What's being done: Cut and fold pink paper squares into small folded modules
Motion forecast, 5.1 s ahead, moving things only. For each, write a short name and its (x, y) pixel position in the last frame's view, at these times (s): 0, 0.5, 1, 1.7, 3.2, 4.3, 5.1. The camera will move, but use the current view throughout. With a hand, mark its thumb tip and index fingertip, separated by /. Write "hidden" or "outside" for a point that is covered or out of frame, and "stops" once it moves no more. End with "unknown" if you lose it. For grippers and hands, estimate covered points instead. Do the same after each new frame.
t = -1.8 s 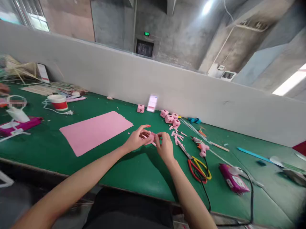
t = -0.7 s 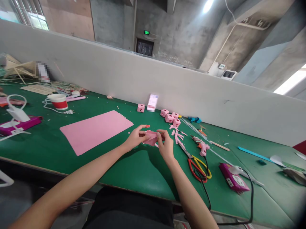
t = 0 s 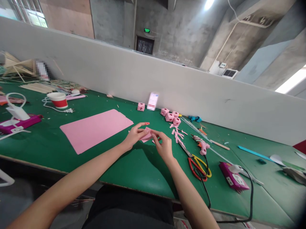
small pink paper square: (148, 134) (149, 135) (148, 135) (148, 135) (150, 137) (151, 138) (154, 137)
left hand: (151, 130)/(149, 124) (151, 132)/(149, 125) (151, 132)/(149, 125) (152, 132)/(149, 124) (151, 134)/(151, 130) (152, 133)/(150, 130) (147, 135)/(148, 131)
right hand: (153, 135)/(150, 132) (153, 134)/(152, 131) (154, 135)/(153, 130) (154, 133)/(153, 134) (159, 134)/(159, 137) (155, 133)/(154, 135) (157, 134)/(154, 134)

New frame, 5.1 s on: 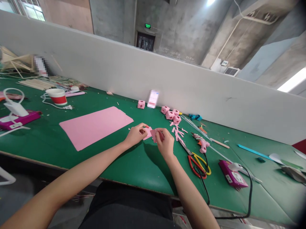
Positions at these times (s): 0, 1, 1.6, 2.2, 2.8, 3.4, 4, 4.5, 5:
small pink paper square: (154, 135) (151, 136) (151, 134) (151, 134) (150, 133) (150, 132) (156, 129) (153, 125) (152, 128)
left hand: (147, 132)/(148, 129) (151, 133)/(151, 126) (151, 133)/(151, 128) (152, 131)/(151, 126) (152, 131)/(150, 127) (149, 131)/(148, 126) (148, 122)/(149, 126) (149, 126)/(146, 120) (153, 133)/(150, 130)
right hand: (158, 132)/(155, 132) (154, 133)/(152, 134) (153, 133)/(151, 134) (154, 132)/(152, 132) (153, 133)/(150, 133) (153, 133)/(150, 133) (159, 131)/(154, 131) (151, 133)/(163, 124) (155, 132)/(157, 131)

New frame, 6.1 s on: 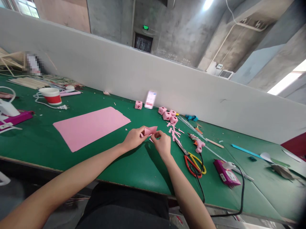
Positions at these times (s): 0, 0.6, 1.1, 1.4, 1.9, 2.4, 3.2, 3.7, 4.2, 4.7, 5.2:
left hand: (149, 135)/(149, 131) (147, 134)/(147, 127) (146, 135)/(146, 122) (145, 134)/(145, 120) (142, 130)/(142, 120) (147, 127)/(145, 133) (148, 128)/(146, 134) (151, 133)/(148, 129) (149, 131)/(144, 128) (150, 132)/(146, 129) (149, 129)/(145, 125)
right hand: (152, 135)/(153, 137) (154, 135)/(154, 130) (149, 136)/(148, 138) (149, 136)/(149, 139) (150, 134)/(150, 139) (150, 135)/(148, 138) (155, 130)/(154, 139) (157, 129)/(158, 138) (154, 132)/(161, 125) (150, 133)/(151, 130) (150, 132)/(149, 131)

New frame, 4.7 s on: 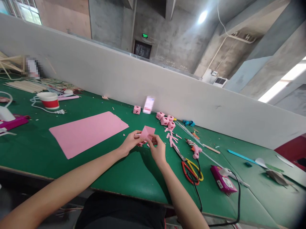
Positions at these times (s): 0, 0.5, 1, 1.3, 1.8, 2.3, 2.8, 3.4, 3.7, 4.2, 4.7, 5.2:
small pink paper square: (147, 134) (147, 136) (145, 139) (145, 139) (146, 142) (145, 143) (148, 143) (145, 140) (145, 141) (144, 140) (149, 140) (141, 141)
left hand: (148, 137)/(144, 134) (147, 135)/(143, 130) (147, 137)/(145, 130) (148, 137)/(145, 131) (147, 136)/(143, 130) (147, 139)/(146, 135) (147, 139)/(146, 134) (144, 136)/(142, 129) (145, 138)/(145, 130) (142, 135)/(142, 130) (147, 138)/(144, 130) (145, 135)/(142, 130)
right hand: (148, 139)/(148, 136) (148, 138)/(147, 137) (148, 139)/(146, 140) (149, 138)/(147, 139) (151, 137)/(149, 137) (149, 139)/(147, 140) (154, 138)/(153, 139) (150, 139)/(148, 140) (147, 140)/(146, 142) (148, 140)/(147, 142) (154, 137)/(153, 135) (145, 140)/(146, 140)

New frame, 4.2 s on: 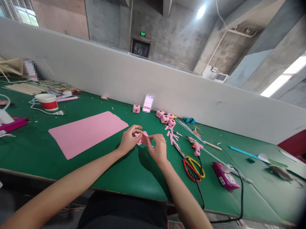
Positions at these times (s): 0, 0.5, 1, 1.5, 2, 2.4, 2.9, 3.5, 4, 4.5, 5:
left hand: (141, 134)/(142, 129) (147, 136)/(144, 128) (145, 134)/(142, 129) (146, 135)/(143, 129) (146, 136)/(143, 129) (146, 136)/(142, 130) (146, 136)/(142, 131) (146, 134)/(141, 129) (147, 137)/(143, 130) (146, 135)/(142, 129) (147, 138)/(144, 132)
right hand: (148, 138)/(147, 141) (154, 135)/(153, 133) (145, 138)/(146, 138) (145, 140)/(144, 141) (148, 136)/(147, 138) (148, 136)/(147, 138) (147, 136)/(146, 138) (148, 135)/(146, 137) (148, 136)/(147, 139) stops

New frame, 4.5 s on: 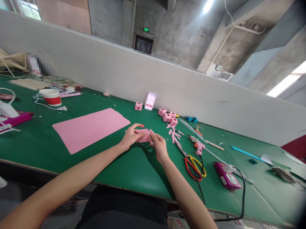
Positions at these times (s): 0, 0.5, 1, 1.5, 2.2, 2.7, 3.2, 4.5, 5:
narrow pink paper strip: hidden (150, 133) (150, 131) (153, 132) (162, 128) (164, 131) stops
right hand: (151, 132)/(149, 136) (151, 133)/(151, 136) (150, 133)/(150, 136) (153, 133)/(152, 136) (163, 130)/(163, 132) (147, 134)/(148, 138) (151, 131)/(150, 136) (153, 130)/(151, 139) (150, 131)/(150, 138)

